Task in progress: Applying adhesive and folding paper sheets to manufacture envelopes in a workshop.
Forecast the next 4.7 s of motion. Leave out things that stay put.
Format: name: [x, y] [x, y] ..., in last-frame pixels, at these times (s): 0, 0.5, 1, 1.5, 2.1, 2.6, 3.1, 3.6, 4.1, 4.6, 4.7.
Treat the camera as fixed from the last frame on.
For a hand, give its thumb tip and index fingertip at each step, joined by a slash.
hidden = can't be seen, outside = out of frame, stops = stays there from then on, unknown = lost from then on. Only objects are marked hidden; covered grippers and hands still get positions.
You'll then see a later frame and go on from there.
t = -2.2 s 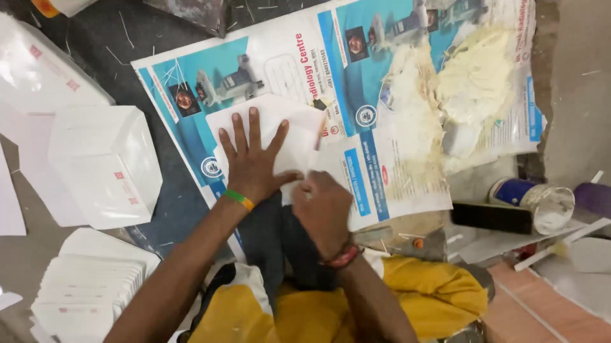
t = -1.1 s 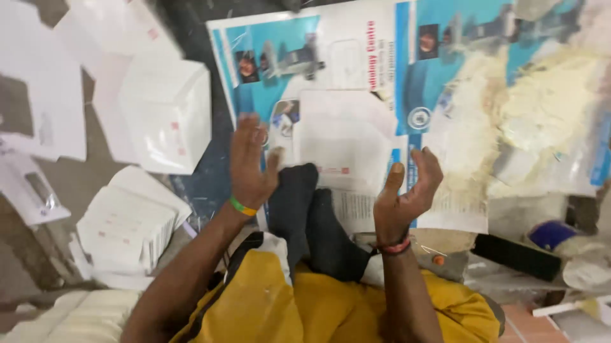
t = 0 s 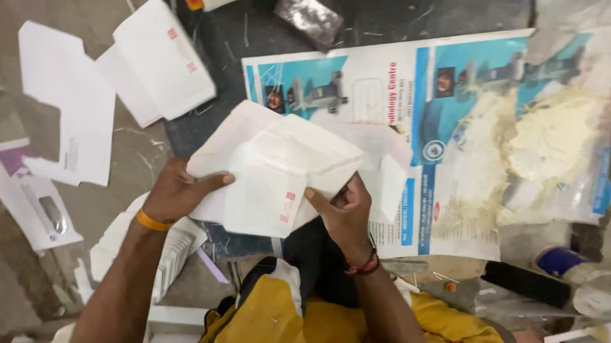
stack of white envelopes with colourful flaps: [272, 171] [371, 176] [361, 187] [351, 178] [349, 170] [347, 165] [348, 167] [349, 177] [349, 167] [344, 166] [348, 172]
left hand: [225, 181]/[226, 176] [342, 152]/[367, 150] [338, 193]/[347, 182] [320, 176]/[331, 169] [312, 173]/[325, 159] [310, 175]/[321, 160] [316, 182]/[323, 164] [313, 182]/[329, 173] [311, 183]/[318, 164] [302, 183]/[313, 166] [305, 182]/[316, 163]
right hand: [310, 191]/[318, 168] [365, 197]/[375, 188] [424, 202]/[417, 204] [386, 178]/[387, 171] [401, 190]/[399, 179] [386, 192]/[392, 177] [395, 194]/[383, 191] [384, 187]/[391, 182] [381, 197]/[390, 188] [381, 199]/[379, 187] [384, 197]/[390, 186]

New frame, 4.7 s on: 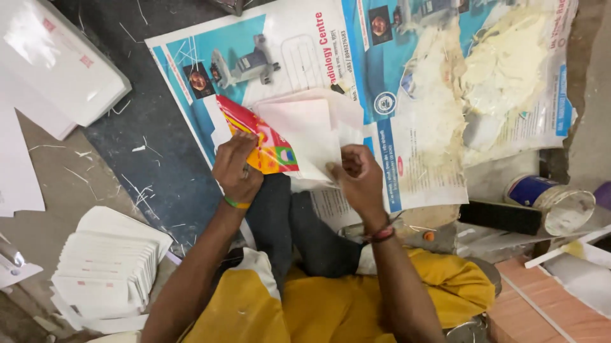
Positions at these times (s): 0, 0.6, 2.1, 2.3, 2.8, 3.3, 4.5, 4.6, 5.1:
stack of white envelopes with colourful flaps: [286, 136] [286, 127] [286, 124] [283, 136] [281, 131] [286, 128] [280, 116] [281, 131] [289, 123]
left hand: [248, 157]/[254, 133] [246, 150]/[253, 133] [255, 149]/[263, 131] [263, 151]/[268, 122] [259, 151]/[263, 127] [243, 151]/[252, 135] [249, 148]/[247, 130] [245, 150]/[246, 133] [249, 145]/[250, 129]
right hand: [336, 159]/[341, 148] [329, 156]/[335, 140] [330, 150]/[332, 139] [333, 156]/[332, 149] [324, 162]/[320, 151] [327, 156]/[330, 140] [328, 154]/[337, 126] [328, 154]/[338, 139] [326, 154]/[331, 135]

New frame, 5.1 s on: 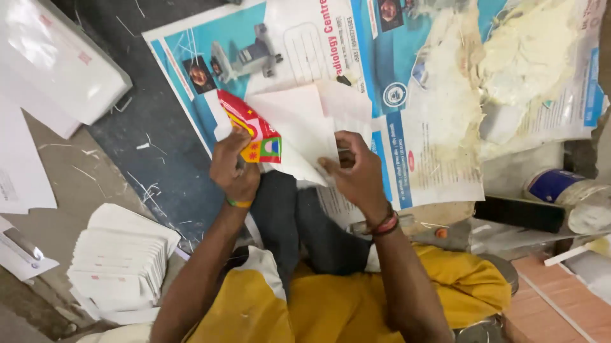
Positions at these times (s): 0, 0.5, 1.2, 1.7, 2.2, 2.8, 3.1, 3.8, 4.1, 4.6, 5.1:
stack of white envelopes with colourful flaps: [284, 129] [280, 130] [274, 131] [275, 130] [267, 128] [272, 146] [276, 113] [268, 140] [268, 133] stops
left hand: [244, 151]/[244, 136] [243, 153]/[244, 139] [239, 157]/[241, 141] [237, 151]/[237, 138] [244, 151]/[244, 139] [241, 149]/[236, 139] [244, 141]/[238, 133] [242, 151]/[234, 147] [242, 143]/[233, 136] stops
right hand: [322, 158]/[327, 139] [407, 143]/[414, 117] [340, 169]/[321, 143] [337, 181]/[328, 166] [308, 153]/[311, 139] [318, 158]/[319, 141] [312, 154]/[318, 134] [310, 161]/[318, 137] [314, 152]/[320, 137] [310, 150]/[314, 139] [307, 144]/[313, 133]

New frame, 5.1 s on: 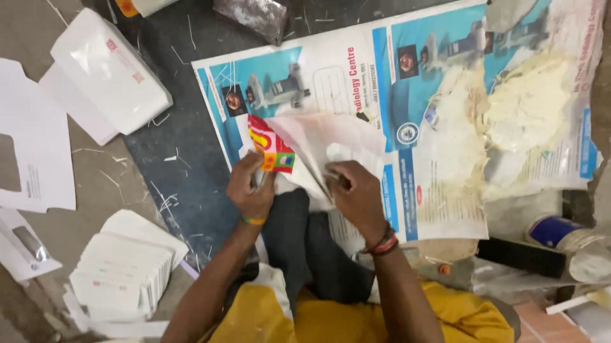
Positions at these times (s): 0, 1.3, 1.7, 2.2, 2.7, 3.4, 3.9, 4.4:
stack of white envelopes with colourful flaps: [296, 155] [290, 136] [293, 167] [308, 190] [316, 182] [271, 129] [294, 163] [299, 166]
left hand: [275, 162]/[262, 156] [274, 154]/[255, 150] [280, 176]/[256, 168] [280, 190]/[274, 183] [288, 186]/[285, 183] [265, 154]/[258, 151] [265, 156]/[259, 155] [270, 170]/[259, 162]
right hand: [332, 170]/[339, 160] [328, 163]/[327, 151] [329, 181]/[338, 174] [338, 182]/[336, 168] [330, 162]/[333, 147] [308, 145]/[318, 115] [309, 165]/[321, 132] [320, 156]/[320, 142]

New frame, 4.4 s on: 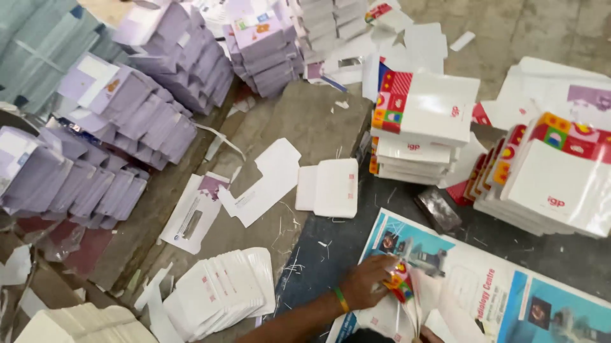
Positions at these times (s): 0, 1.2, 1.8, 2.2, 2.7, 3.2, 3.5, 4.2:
stack of white envelopes with colourful flaps: [401, 295] [403, 289] [409, 280] [408, 292] [409, 293] [404, 281] [398, 287] [393, 283]
small shiny creasing tool: hidden hidden hidden hidden hidden hidden outside [440, 284]
left hand: [389, 281]/[388, 271] [393, 278]/[413, 265] [392, 264]/[389, 257] [390, 272]/[385, 267] [404, 271]/[415, 257] [397, 311]/[416, 303] [411, 320]/[424, 286] [403, 336]/[422, 282]
right hand: [415, 303]/[420, 293] [422, 313]/[420, 304] [423, 318]/[435, 309] [413, 320]/[433, 312] [422, 327]/[430, 319] [405, 342]/[410, 326] outside [439, 299]/[438, 295]

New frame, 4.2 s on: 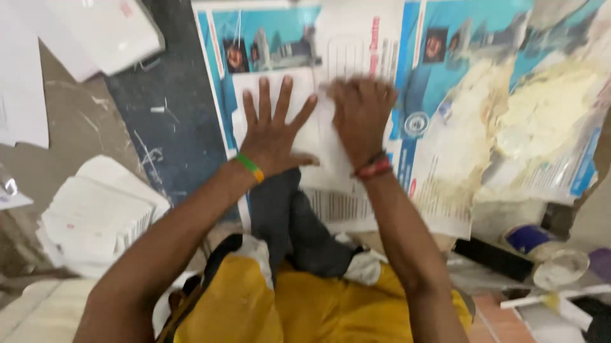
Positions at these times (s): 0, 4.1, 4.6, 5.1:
stack of white envelopes with colourful flaps: [282, 119] hidden [319, 196] [317, 214]

